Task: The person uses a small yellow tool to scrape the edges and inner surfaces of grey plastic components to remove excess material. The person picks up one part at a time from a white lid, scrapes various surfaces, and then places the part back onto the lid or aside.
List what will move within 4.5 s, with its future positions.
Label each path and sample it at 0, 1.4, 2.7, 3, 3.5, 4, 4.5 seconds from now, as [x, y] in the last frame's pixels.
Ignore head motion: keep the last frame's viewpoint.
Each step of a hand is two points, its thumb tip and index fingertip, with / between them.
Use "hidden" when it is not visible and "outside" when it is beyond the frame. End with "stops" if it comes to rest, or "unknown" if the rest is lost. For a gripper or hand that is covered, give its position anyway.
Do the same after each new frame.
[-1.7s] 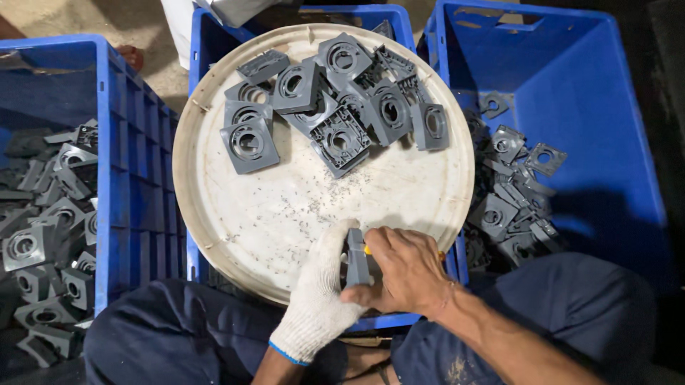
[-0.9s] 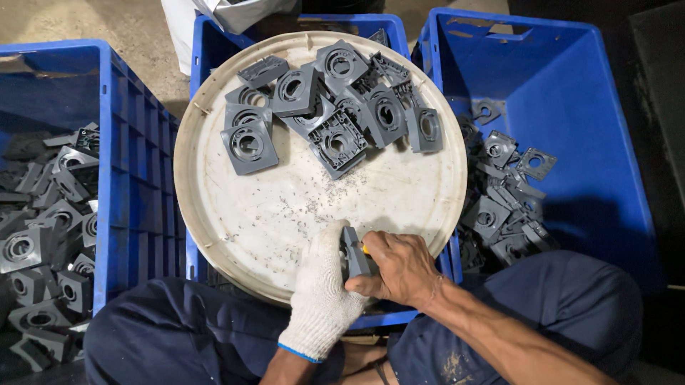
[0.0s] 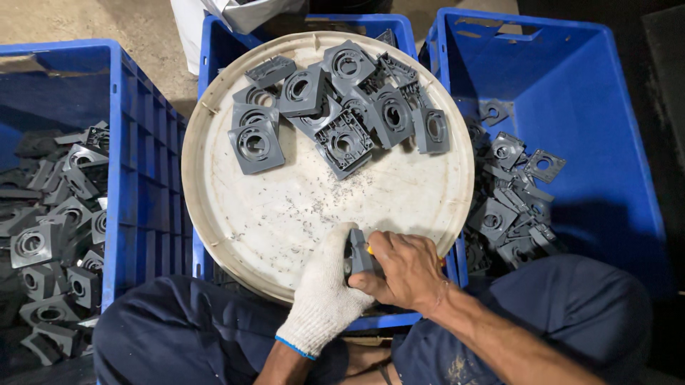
small yellow knife: [370, 249] [365, 244] [368, 237] [366, 263] [362, 278] [369, 247] [389, 249]
left hand: [372, 282]/[346, 225] [368, 268]/[358, 240] [386, 313]/[362, 224] [381, 312]/[357, 220] [380, 315]/[357, 220] [382, 330]/[367, 224] [376, 305]/[344, 209]
right hand: [351, 277]/[376, 249] [372, 240]/[367, 240] [377, 239]/[372, 239] [377, 272]/[369, 267] [368, 279]/[367, 274] [377, 251]/[372, 249] [370, 259]/[364, 263]

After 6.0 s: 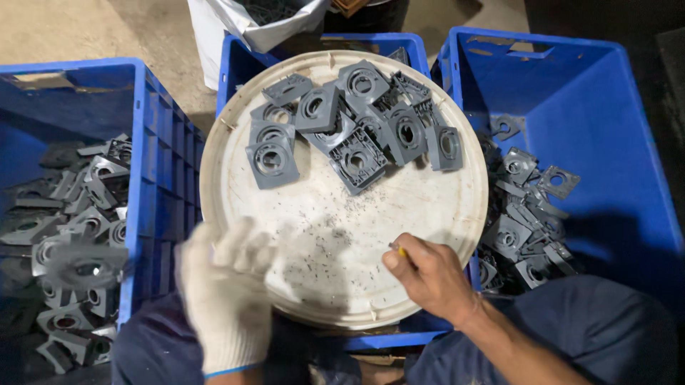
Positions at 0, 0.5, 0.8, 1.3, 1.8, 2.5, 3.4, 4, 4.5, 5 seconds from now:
small yellow knife: [400, 251] [396, 252] [404, 243] [396, 246] [377, 261] [378, 264] [376, 266] [377, 266] [381, 280] [385, 300]
grey square plastic part: [272, 163] [286, 141] [349, 235] [332, 250] [368, 273] [368, 273] [365, 273] [365, 272] [360, 269] [341, 264]
grey square plastic part: [272, 136] [336, 192] [365, 217] [353, 227] stops
grey square plastic part: [275, 114] [314, 161] [331, 183] [315, 187] stops
grey square plastic part: [316, 108] [316, 108] [378, 162] [358, 166] stops
left hand: [203, 237]/[212, 221] [311, 164]/[284, 121] [345, 263]/[349, 193] [354, 281]/[319, 219] [374, 300]/[359, 234] [370, 300]/[354, 237] [369, 296]/[348, 238] [373, 307]/[353, 238] [366, 294]/[351, 226] [320, 267]/[326, 223]
right hand: [388, 254]/[401, 257] [381, 252]/[396, 259] [389, 245]/[400, 250] [391, 252]/[389, 242] [353, 306]/[380, 254] [353, 299]/[381, 260] [355, 293]/[384, 275] [354, 297]/[381, 260] [355, 302]/[379, 292] [364, 314]/[362, 279]

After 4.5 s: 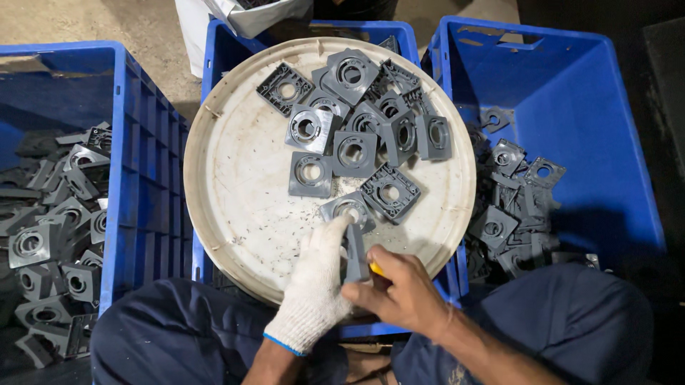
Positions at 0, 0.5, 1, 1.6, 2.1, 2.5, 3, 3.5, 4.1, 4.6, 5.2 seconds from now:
small yellow knife: [376, 268] [379, 288] [379, 241] [370, 243] [374, 245] [360, 297] [383, 240] [375, 261] [431, 200] [425, 209] [381, 249]
grey square plastic part: [354, 257] [334, 252] [341, 258] [345, 264] [348, 272] [342, 266] [354, 259] [344, 272] [65, 207] hidden hidden
grey square plastic part: [390, 192] [390, 192] [390, 192] [390, 192] [390, 192] [390, 192] [390, 192] [390, 192] [386, 194] [381, 215] [354, 260]
left hand: [360, 282]/[345, 215] [314, 255]/[321, 213] [372, 298]/[347, 221] [372, 321]/[351, 229] [378, 338]/[358, 233] [375, 331]/[352, 228] [339, 244]/[343, 221] [331, 246]/[339, 239] [162, 232]/[205, 204] [360, 260]/[324, 207] [373, 295]/[348, 218]
right hand: [349, 291]/[374, 280] [358, 302]/[356, 267] [386, 245]/[377, 236] [378, 252]/[373, 247] [380, 246]/[376, 241] [369, 292]/[363, 284] [375, 242]/[374, 257] [355, 305]/[376, 252] [406, 198]/[421, 196] [397, 220]/[403, 223] [363, 280]/[375, 236]

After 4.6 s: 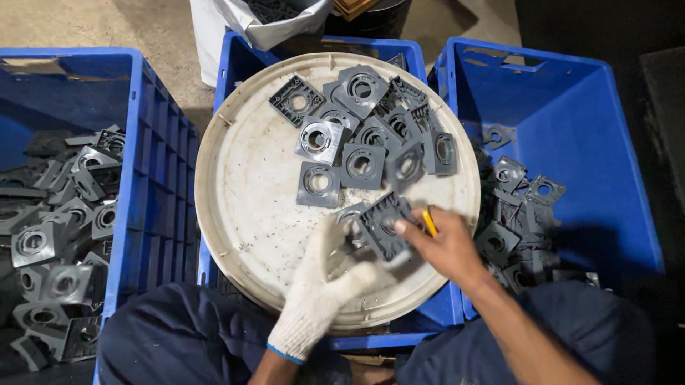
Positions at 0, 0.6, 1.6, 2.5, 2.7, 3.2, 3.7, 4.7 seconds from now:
small yellow knife: [429, 221] [388, 259] [373, 265] [379, 256] [379, 256] [379, 304] [401, 271] [376, 276]
grey square plastic part: [387, 226] [365, 270] [364, 277] [364, 280] [365, 282] [353, 269] [379, 282] [371, 280]
left hand: [368, 269]/[332, 216] [379, 304]/[357, 228] [388, 337]/[365, 243] [387, 345]/[367, 243] [390, 346]/[369, 246] [376, 322]/[354, 237] [397, 321]/[364, 230] [379, 311]/[360, 247]
right hand: [402, 231]/[407, 234] [371, 289]/[382, 246] [380, 271]/[376, 265] [386, 258]/[382, 256] [383, 259]/[380, 257] [375, 316]/[369, 301] [373, 273]/[378, 291] [352, 307]/[383, 284]

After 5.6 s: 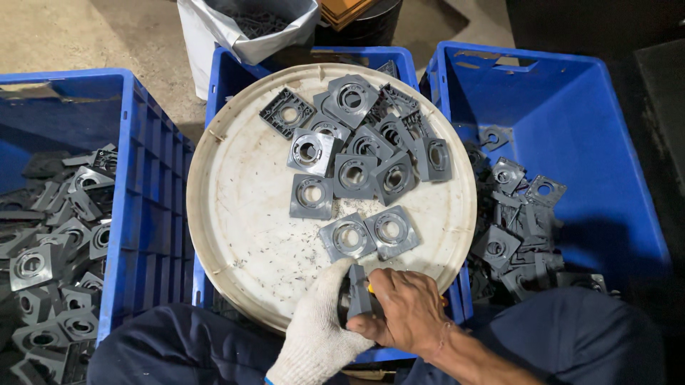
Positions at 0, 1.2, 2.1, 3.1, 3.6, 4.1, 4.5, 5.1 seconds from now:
small yellow knife: [371, 288] [393, 261] [373, 293] [428, 282] [385, 271] [366, 305] [375, 268] [375, 268]
grey square plastic part: [358, 293] [334, 265] [337, 268] hidden hidden hidden hidden hidden
grey square plastic part: [348, 238] [348, 238] [348, 238] [369, 313] [350, 288] [350, 287] [355, 298] [354, 300]
left hand: [373, 325]/[351, 263] [307, 256]/[325, 238] [323, 275]/[330, 249] [339, 317]/[359, 254] [375, 319]/[348, 244] [364, 316]/[349, 250] [392, 353]/[360, 258] [387, 365]/[370, 263]
right hand: [349, 323]/[378, 289] [370, 282]/[389, 252] [348, 307]/[381, 291] [392, 286]/[373, 281] [367, 298]/[379, 255] [344, 319]/[375, 304] [383, 271]/[378, 265] [383, 270]/[379, 265]

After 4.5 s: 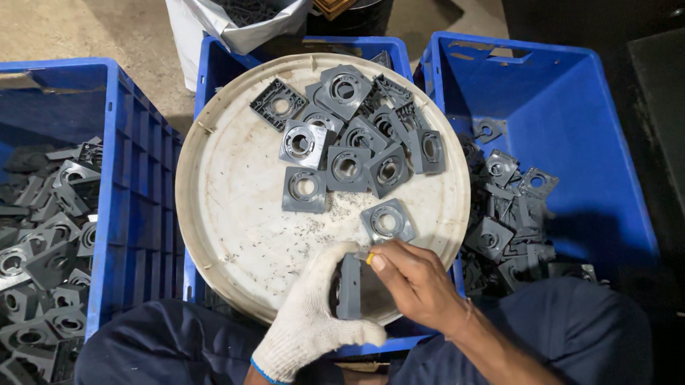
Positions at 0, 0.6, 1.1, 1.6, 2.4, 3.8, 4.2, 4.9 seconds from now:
small yellow knife: [369, 258] [369, 258] [373, 258] [376, 297] [383, 260] [367, 270] [369, 272] [369, 284]
grey square plastic part: [349, 287] [348, 290] [350, 288] [343, 272] [345, 280] [352, 279] [353, 279] [340, 269]
left hand: [385, 341]/[355, 248] [381, 353]/[364, 253] [381, 353]/[367, 252] [359, 311]/[348, 240] [370, 316]/[345, 240] [362, 321]/[350, 248] [365, 318]/[352, 251] [359, 297]/[328, 232]
right hand: [377, 261]/[373, 255] [378, 259]/[373, 255] [379, 261]/[374, 258] [366, 316]/[362, 292] [371, 276]/[374, 249] [345, 311]/[372, 262] [347, 309]/[376, 270] [346, 293]/[377, 284]

